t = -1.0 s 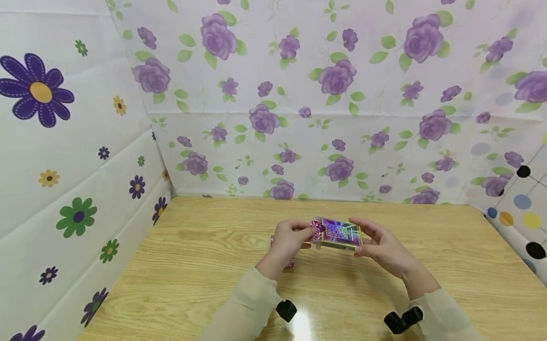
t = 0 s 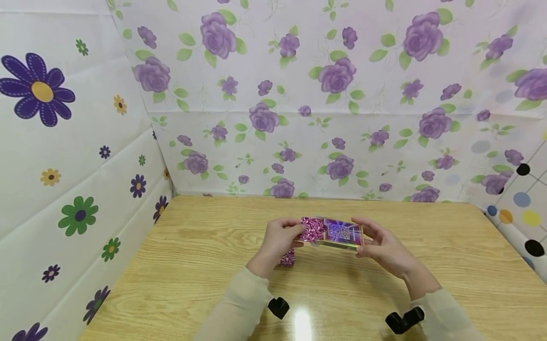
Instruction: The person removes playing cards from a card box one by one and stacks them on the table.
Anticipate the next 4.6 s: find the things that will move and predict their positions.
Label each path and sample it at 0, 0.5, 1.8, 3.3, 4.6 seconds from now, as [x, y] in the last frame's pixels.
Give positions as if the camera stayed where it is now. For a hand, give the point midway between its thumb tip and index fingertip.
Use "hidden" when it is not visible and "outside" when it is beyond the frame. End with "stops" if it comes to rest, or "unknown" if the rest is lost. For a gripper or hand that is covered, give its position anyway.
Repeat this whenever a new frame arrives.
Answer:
pink patterned playing card: [313, 230] [311, 230] [297, 230] [281, 236] [282, 242]
left hand: [301, 223] [297, 222] [281, 217] [276, 215] [275, 223]

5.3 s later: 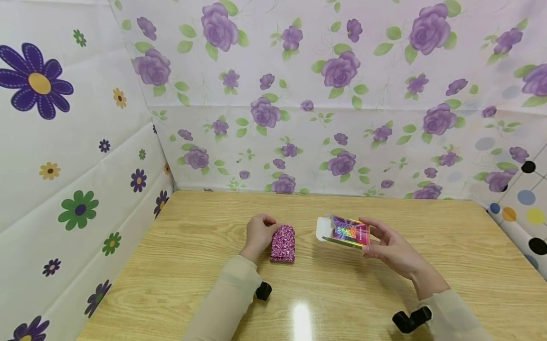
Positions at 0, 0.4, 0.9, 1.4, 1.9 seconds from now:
left hand: [275, 223] [275, 225] [273, 225] [264, 218] [257, 218]

